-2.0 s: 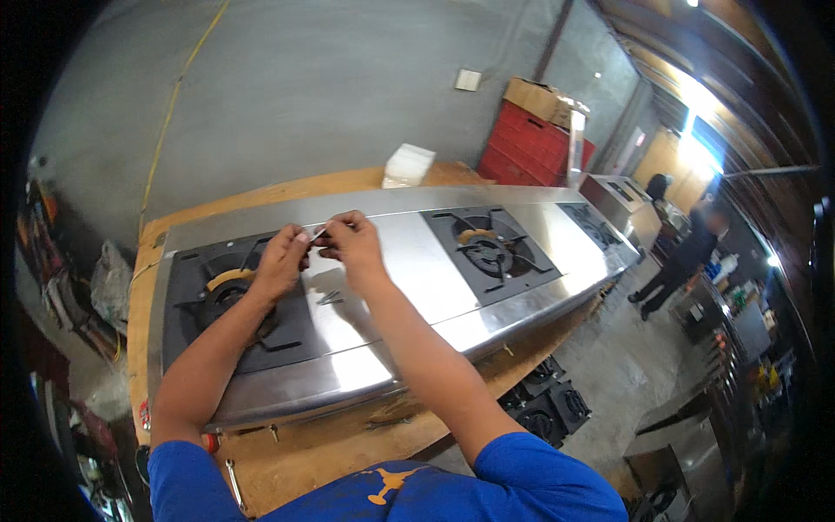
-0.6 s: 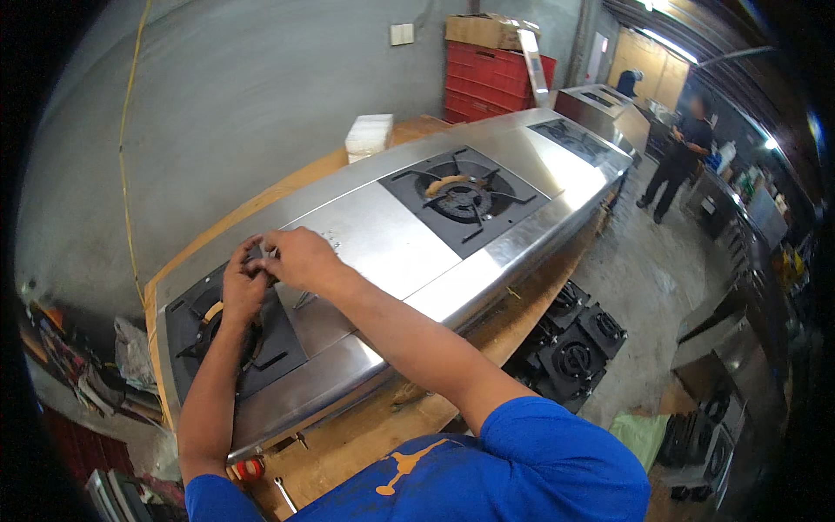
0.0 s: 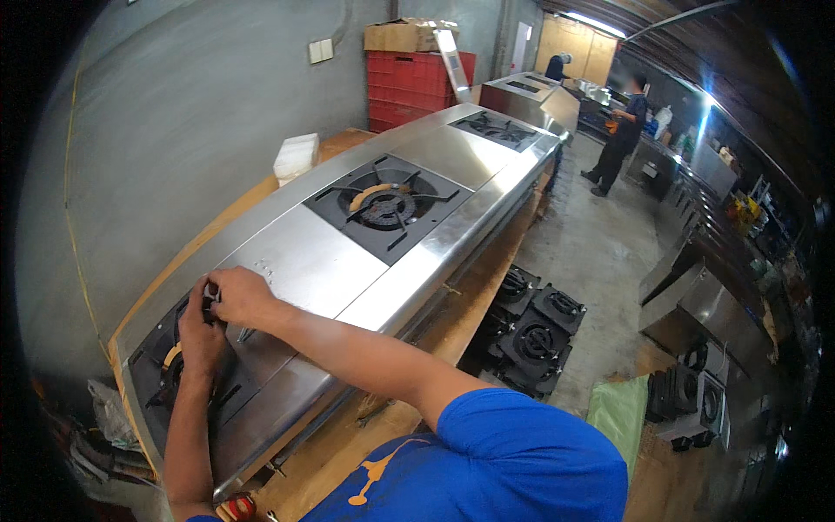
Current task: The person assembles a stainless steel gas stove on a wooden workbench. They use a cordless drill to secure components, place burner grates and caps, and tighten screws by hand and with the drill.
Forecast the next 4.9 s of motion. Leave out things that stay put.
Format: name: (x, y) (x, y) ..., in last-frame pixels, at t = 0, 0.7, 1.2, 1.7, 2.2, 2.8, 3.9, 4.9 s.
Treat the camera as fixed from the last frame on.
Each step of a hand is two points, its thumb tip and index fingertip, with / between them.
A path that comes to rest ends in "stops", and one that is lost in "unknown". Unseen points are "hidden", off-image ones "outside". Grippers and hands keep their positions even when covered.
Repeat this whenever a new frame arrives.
long silver bolt: (211, 298) (443, 197) (444, 214) (439, 215) (437, 213) (443, 215) hidden (433, 221)
left hand: (215, 309)/(204, 274) (260, 324)/(252, 299) (259, 327)/(255, 310) (259, 326)/(254, 312) (260, 326)/(254, 313) (260, 326)/(255, 314) (262, 324)/(257, 312) (253, 328)/(246, 327)
right hand: (218, 306)/(217, 286) (432, 199)/(436, 198) (440, 216)/(444, 211) (437, 220)/(439, 214) (439, 217)/(441, 214) (443, 219)/(444, 214) (446, 219)/(449, 215) (283, 277)/(281, 275)

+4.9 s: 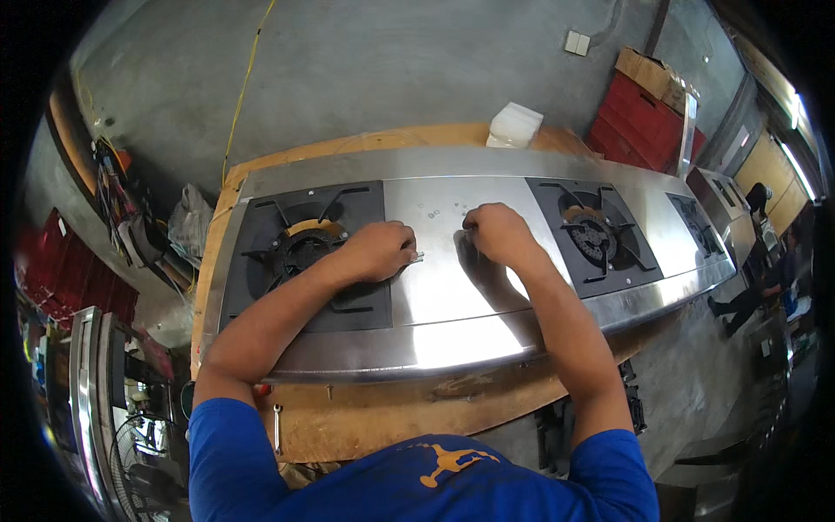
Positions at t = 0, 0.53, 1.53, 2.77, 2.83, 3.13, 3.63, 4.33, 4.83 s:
long silver bolt: (416, 256) (423, 265) (409, 226) (407, 208) (409, 210) (416, 198) (581, 178) (559, 173) hidden
small silver washer: hidden (434, 207) (440, 204) (419, 206) (418, 206) (419, 196) hidden hidden hidden
left hand: (413, 255)/(405, 248) (420, 264)/(409, 255) (415, 241)/(418, 227) (411, 214)/(412, 206) (411, 215)/(413, 207) (415, 211)/(415, 185) (347, 289)/(338, 274) (313, 284)/(303, 278) (303, 283)/(293, 279)
right hand: (474, 230)/(471, 226) (444, 210)/(441, 205) (447, 205)/(439, 195) (419, 205)/(416, 206) (419, 204)/(415, 209) (419, 193)/(418, 197) (579, 172)/(579, 175) (558, 171)/(557, 169) (562, 177)/(561, 175)

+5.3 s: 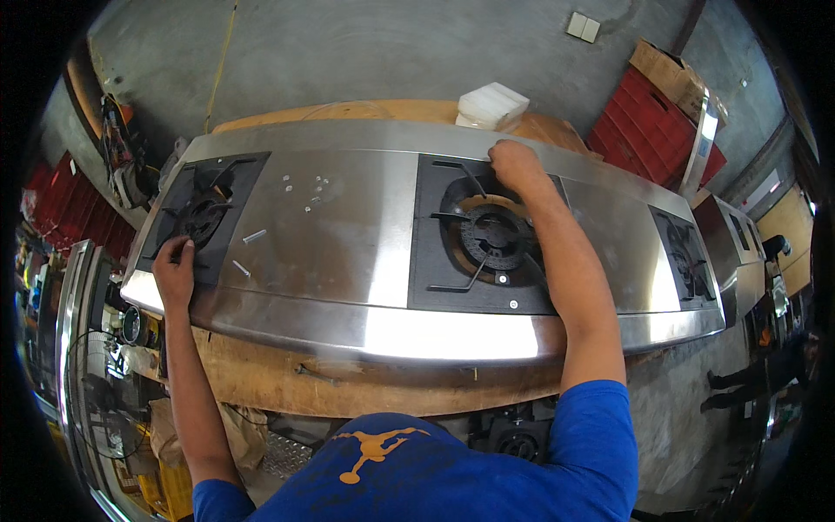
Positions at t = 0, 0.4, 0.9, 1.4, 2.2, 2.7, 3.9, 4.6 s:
long silver bolt: (254, 236) (254, 236) (254, 236) (254, 236) (254, 236) hidden (305, 223) (378, 236)
left hand: (187, 241)/(186, 237) (187, 242)/(185, 238) (188, 243)/(185, 240) (188, 243)/(186, 239) (255, 209)/(251, 200) (291, 186)/(283, 186) (290, 232)/(285, 225) (367, 250)/(358, 229)
right hand: (498, 160)/(498, 161) (498, 164)/(500, 163) (501, 163)/(504, 162) (501, 164)/(501, 163) (474, 142)/(478, 140) (439, 151)/(441, 142) (376, 234)/(372, 214) (384, 236)/(377, 212)

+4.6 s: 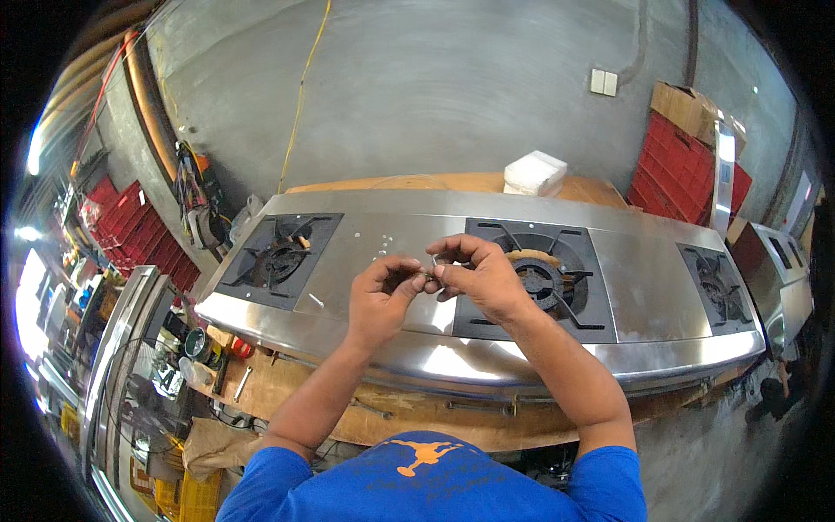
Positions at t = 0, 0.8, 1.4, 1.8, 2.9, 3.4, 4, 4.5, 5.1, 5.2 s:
long silver bolt: (429, 271) (433, 262) (419, 264) (415, 274) (704, 251) hidden hidden hidden hidden hidden
left hand: (421, 280)/(415, 265) (421, 274)/(416, 264) (407, 268)/(397, 246) (403, 274)/(409, 257) (495, 329)/(486, 326) (492, 332)/(486, 328) (524, 324)/(518, 317) stops
right hand: (434, 269)/(429, 253) (441, 251)/(445, 246) (418, 276)/(424, 268) (417, 295)/(412, 279) (708, 248)/(709, 246) (705, 243)/(704, 247) unknown

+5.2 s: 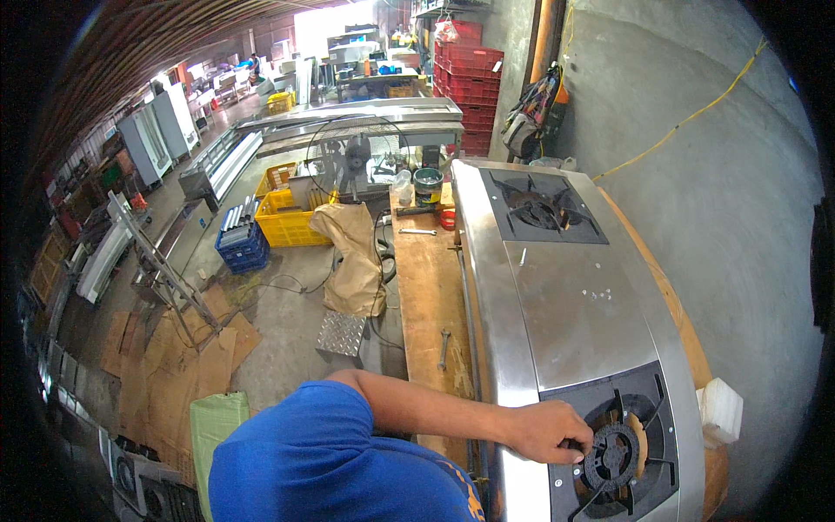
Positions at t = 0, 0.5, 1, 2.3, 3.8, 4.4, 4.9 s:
left hand: (575, 461)/(577, 454) (574, 460)/(577, 454) (574, 461)/(577, 455) (576, 457)/(578, 452) (577, 457)/(579, 452) (569, 304)/(569, 294) (533, 265)/(536, 265)

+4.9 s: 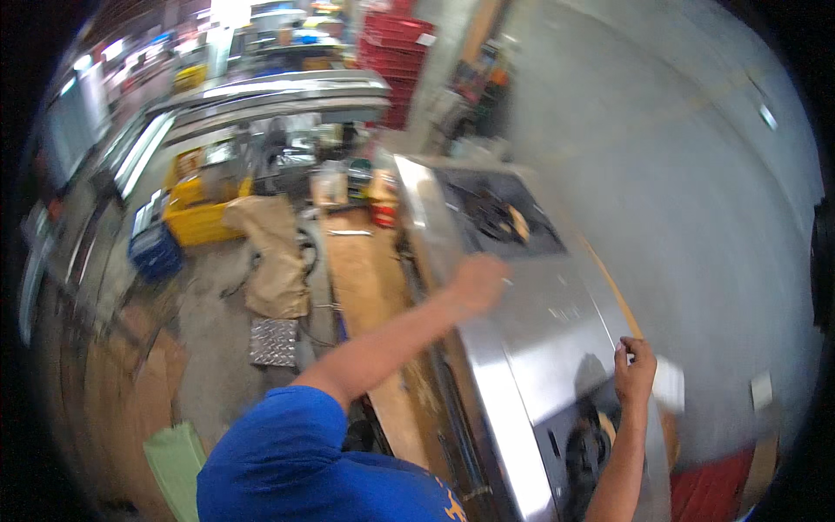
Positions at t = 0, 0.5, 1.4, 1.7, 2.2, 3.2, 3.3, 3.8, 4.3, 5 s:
long silver bolt: (511, 283) (514, 277) (518, 284) (515, 281) (515, 277) (518, 267) (516, 266) (517, 271) (515, 272) (520, 276)
small silver washer: hidden hidden hidden hidden (560, 292) (534, 266) (533, 265) (532, 268) (523, 271) hidden
left hand: (497, 282)/(498, 280) (513, 282)/(518, 274) (520, 288)/(522, 281) (516, 285)/(518, 278) (512, 281)/(513, 275) (512, 272)/(513, 263) (512, 273)/(511, 263) (513, 276)/(513, 266) (513, 276)/(513, 267) (509, 286)/(515, 273)
right hand: (623, 352)/(626, 344) (579, 288)/(583, 285) (560, 290)/(573, 292) (549, 278)/(566, 272) (561, 292)/(565, 291) (534, 266)/(535, 268) (532, 264)/(532, 267) (533, 262)/(531, 266) (524, 267)/(520, 278) (522, 277)/(512, 283)

